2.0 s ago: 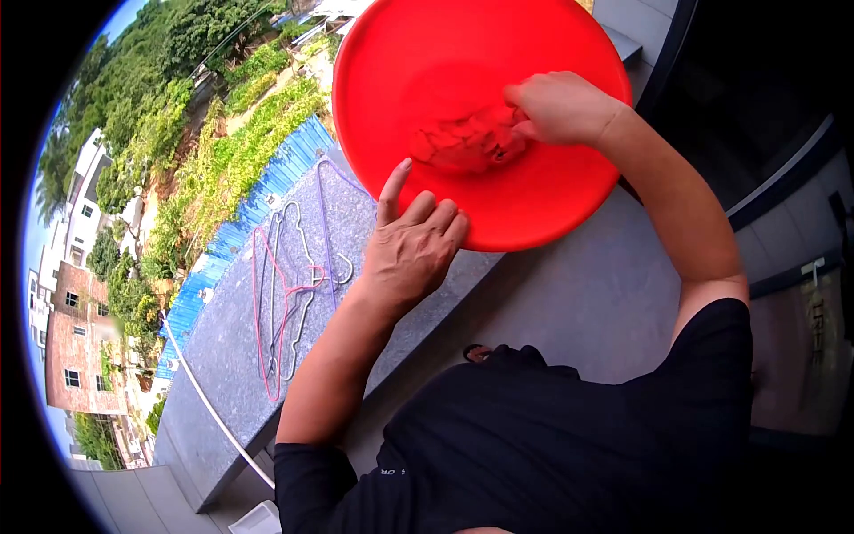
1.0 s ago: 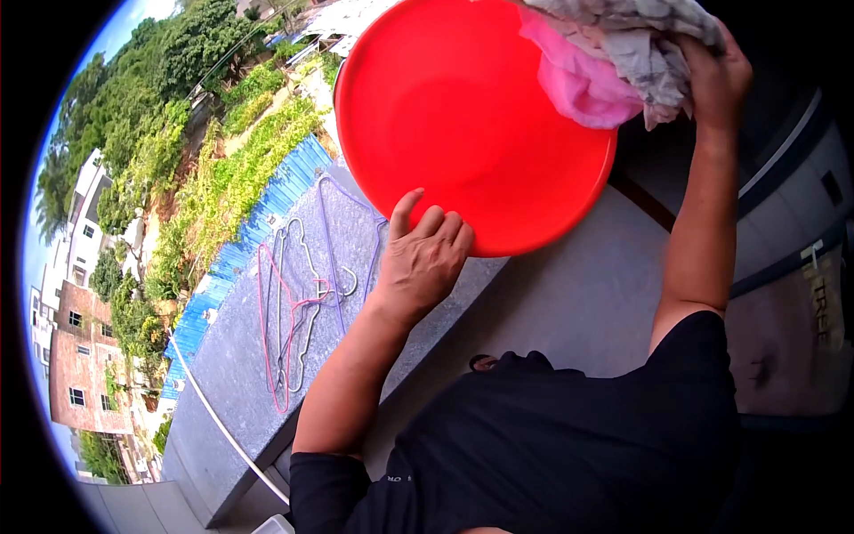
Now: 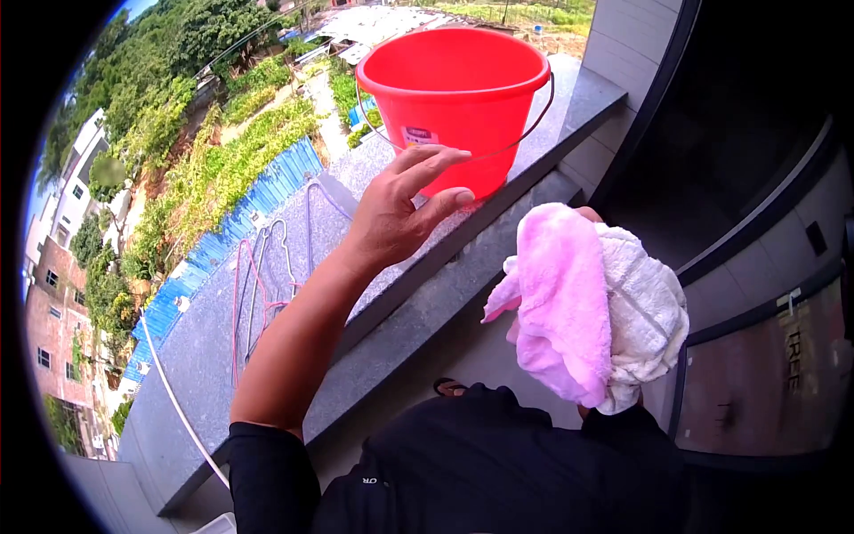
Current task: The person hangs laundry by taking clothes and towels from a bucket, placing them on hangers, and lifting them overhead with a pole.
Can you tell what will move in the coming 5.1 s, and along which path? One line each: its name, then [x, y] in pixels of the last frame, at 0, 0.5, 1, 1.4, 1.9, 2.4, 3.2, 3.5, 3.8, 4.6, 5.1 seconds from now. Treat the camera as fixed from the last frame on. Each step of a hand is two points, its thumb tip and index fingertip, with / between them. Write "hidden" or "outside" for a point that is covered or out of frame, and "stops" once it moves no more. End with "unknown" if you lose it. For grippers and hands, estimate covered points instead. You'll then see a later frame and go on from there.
pink towel: [560, 300] [290, 368] [263, 490] [359, 497] outside outside outside outside outside outside outside
white checked towel: [643, 314] [419, 349] [351, 418] [353, 439] [338, 526] [326, 505] [334, 494] [342, 495] [355, 500] [338, 494] [347, 508]
purple hanger: [323, 220] [323, 220] [323, 220] [323, 220] [323, 220] [323, 220] [323, 220] [323, 220] [342, 244] [280, 370] [287, 453]
left hand: [463, 200]/[462, 147] [238, 391]/[247, 354] [193, 520]/[185, 477] [314, 528]/[322, 509] outside outside [345, 502]/[331, 488] [342, 517]/[337, 505] [336, 511]/[333, 498] [329, 510]/[324, 499] [350, 525]/[327, 513]
right hand: [644, 260]/[609, 233] [391, 283]/[361, 304] [305, 457]/[290, 447] [332, 483]/[330, 478] outside [291, 513]/[266, 503] [300, 501]/[294, 492] [310, 381]/[317, 371] [319, 333]/[321, 347] [305, 407]/[296, 415] [331, 473]/[306, 464]

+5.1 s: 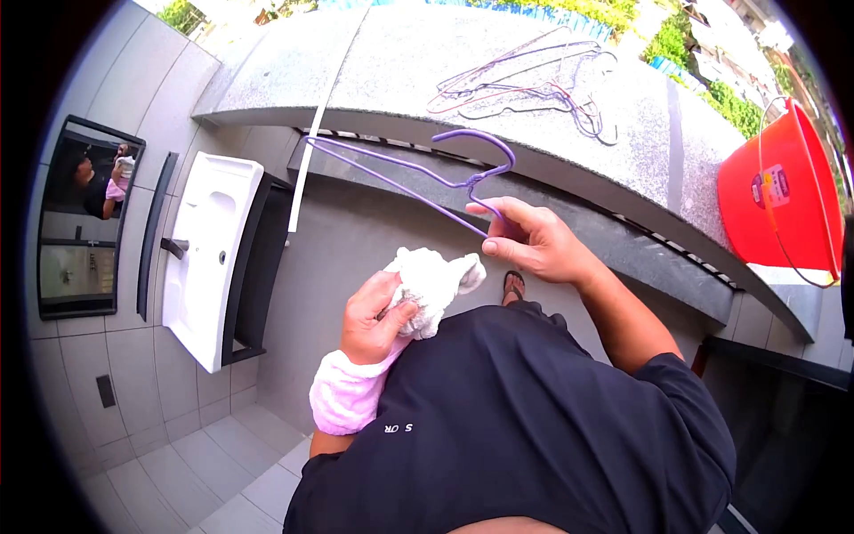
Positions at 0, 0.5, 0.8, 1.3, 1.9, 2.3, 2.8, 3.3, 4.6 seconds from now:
pink towel: [347, 390] [344, 391] [337, 394] [357, 383] [357, 383] [349, 391] [351, 392] [352, 392] [321, 397]
white checked towel: [430, 287] [438, 286] [457, 293] [396, 220] [376, 267] [410, 273] [417, 261] [415, 258] [425, 268]
purple hanger: [427, 180] [418, 211] [483, 282] [450, 251] [403, 228] [339, 217] [363, 225] [415, 204] [420, 273]
left hand: [414, 305]/[413, 270] [374, 278]/[337, 250] [402, 289]/[367, 251] [467, 312]/[452, 268] [430, 294]/[436, 283] [402, 295]/[411, 287] [398, 295]/[404, 289] [418, 293]/[404, 288] [338, 297]/[331, 298]
right hand: [486, 250]/[471, 214] [462, 277]/[460, 257] [516, 275]/[493, 263] [412, 254]/[386, 235] [396, 250]/[337, 231] [433, 264]/[427, 242] [458, 251]/[466, 253] [428, 287]/[399, 232] [539, 197]/[535, 191]

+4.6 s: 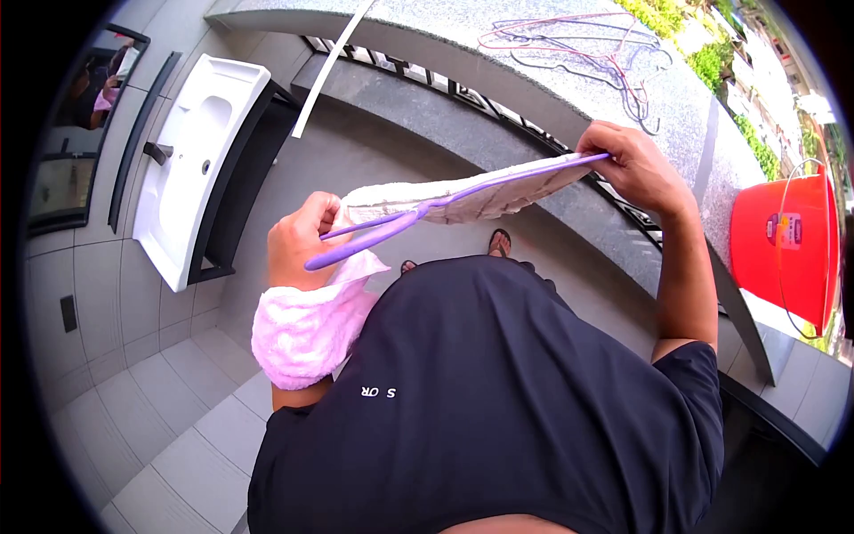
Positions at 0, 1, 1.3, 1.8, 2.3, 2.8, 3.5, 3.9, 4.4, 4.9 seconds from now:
pink towel: [307, 331] [318, 330] [310, 324] [266, 276] [141, 287] [115, 289] [282, 407] [338, 429] [314, 403] [293, 397]
white checked towel: [460, 198] [493, 189] [486, 168] [473, 146] [352, 31] [298, 44] [352, 229] [367, 268] [336, 269] [302, 263]
purple hanger: [440, 204] [431, 159] [425, 154] [386, 58] hidden hidden [236, 275] [307, 296] [289, 246] [251, 282]
left hand: [347, 212]/[338, 213] [363, 227]/[363, 196] [346, 206]/[347, 199] [302, 168]/[306, 149] unknown
right hand: [594, 158]/[591, 150] [574, 131]/[576, 114] [590, 113]/[587, 107] [571, 55]/[572, 40] unknown

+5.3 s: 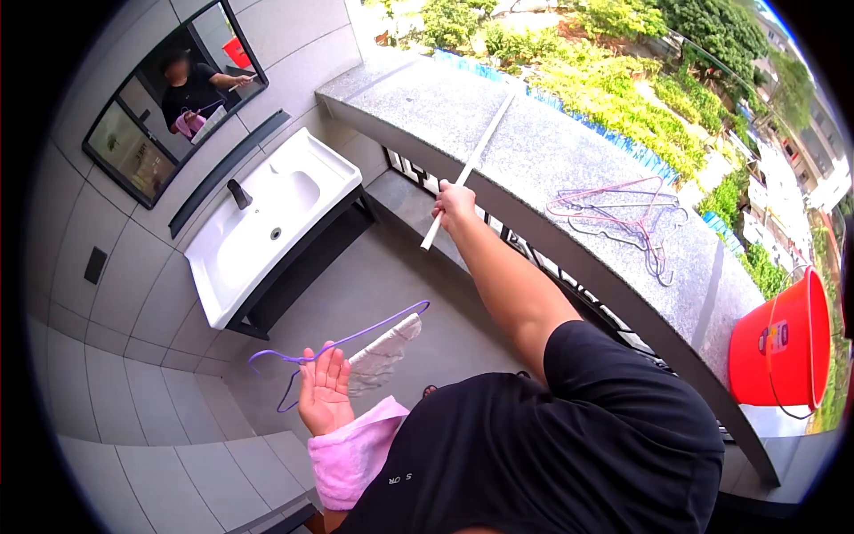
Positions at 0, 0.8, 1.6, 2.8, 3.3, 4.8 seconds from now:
pink towel: [352, 454] [345, 383] [381, 363] [393, 401] [361, 395] [442, 355]
white checked towel: [382, 354] [398, 272] [474, 255] [522, 229] [518, 227] [595, 66]
purple hanger: [340, 350] [327, 233] [387, 167] [408, 105] [458, 80] outside
white forked clothes pole: [468, 170] [452, 243] [484, 231] [522, 213] [576, 199] [539, 108]
left hand: [299, 367]/[311, 347] [280, 244]/[318, 214] [348, 160]/[364, 113] [369, 246]/[371, 203] [365, 236]/[254, 234] [568, 242]/[563, 206]
right hand: [438, 179]/[438, 188] [520, 326]/[527, 328] [540, 336]/[535, 352] [555, 320]/[543, 340] [581, 311]/[562, 329] [537, 281]/[542, 272]

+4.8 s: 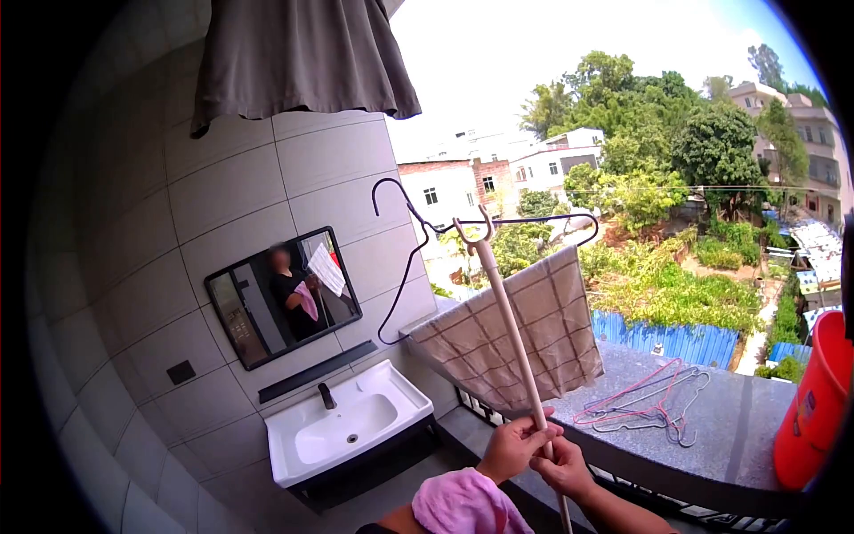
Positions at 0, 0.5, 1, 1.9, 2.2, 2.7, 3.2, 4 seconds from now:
pink towel: [464, 505] [481, 451] [441, 485] [326, 503] [314, 506] [355, 518] [396, 526] [452, 513]
white checked towel: [507, 336] [446, 277] outside hidden hidden outside hidden hidden
purple hanger: [460, 254] [429, 135] outside hidden hidden hidden hidden hidden
white forked clothes pole: [518, 354] [533, 291] [580, 163] outside outside [604, 70] [603, 382] [532, 389]
left hand: [551, 430]/[551, 409] [567, 333]/[556, 305] [554, 424]/[560, 396] [414, 490]/[421, 468] [387, 489]/[391, 470] [414, 492]/[425, 476] [487, 511]/[496, 500] [502, 454]/[500, 448]
right hand: [531, 457]/[535, 452] [562, 502]/[562, 506] [623, 361]/[613, 349] outside outside [563, 288]/[553, 281] [611, 454]/[616, 458] [519, 429]/[524, 411]

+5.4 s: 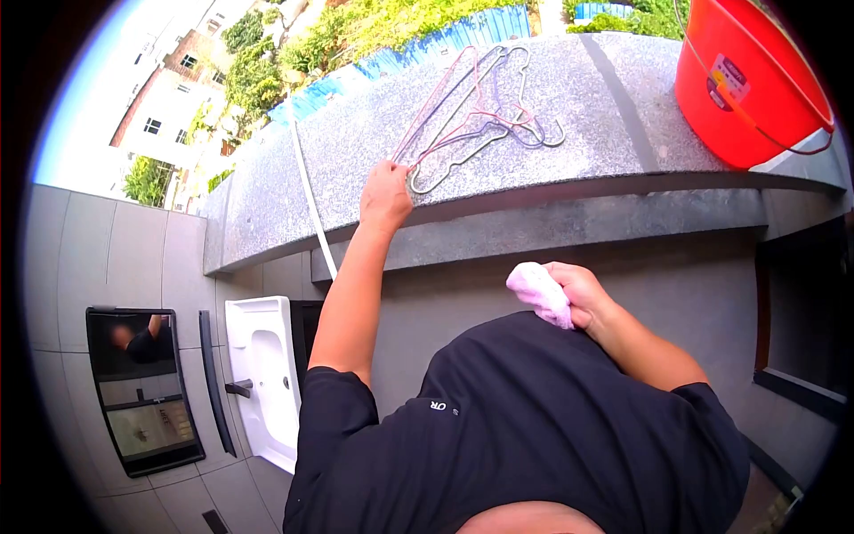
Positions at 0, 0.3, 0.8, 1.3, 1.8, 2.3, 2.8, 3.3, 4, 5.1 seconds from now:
pink towel: [540, 294] [578, 275] [560, 254] [571, 188] [487, 157] [451, 268] [475, 233] [493, 217] [456, 231] [353, 194]
pink hanger: [451, 117] [454, 120] [412, 91] [467, 126] [623, 211] [502, 161] [471, 164] [460, 191] [406, 236] [275, 133]
left hand: [402, 181]/[404, 172] [414, 173]/[399, 164] [375, 176]/[385, 173] [457, 263]/[468, 227] [446, 262]/[438, 249] [432, 279]/[423, 283] [397, 275]/[402, 278] [383, 292]/[383, 280] [365, 295]/[360, 271] [248, 234]/[246, 224]
right hand: [540, 266]/[530, 268] [581, 251]/[567, 243] [551, 302]/[553, 218] [566, 206]/[552, 168] [459, 226]/[436, 189] [479, 225]/[473, 205] [537, 150]/[543, 150] [564, 125]/[583, 100] [522, 144]/[525, 132] [415, 57]/[447, 49]

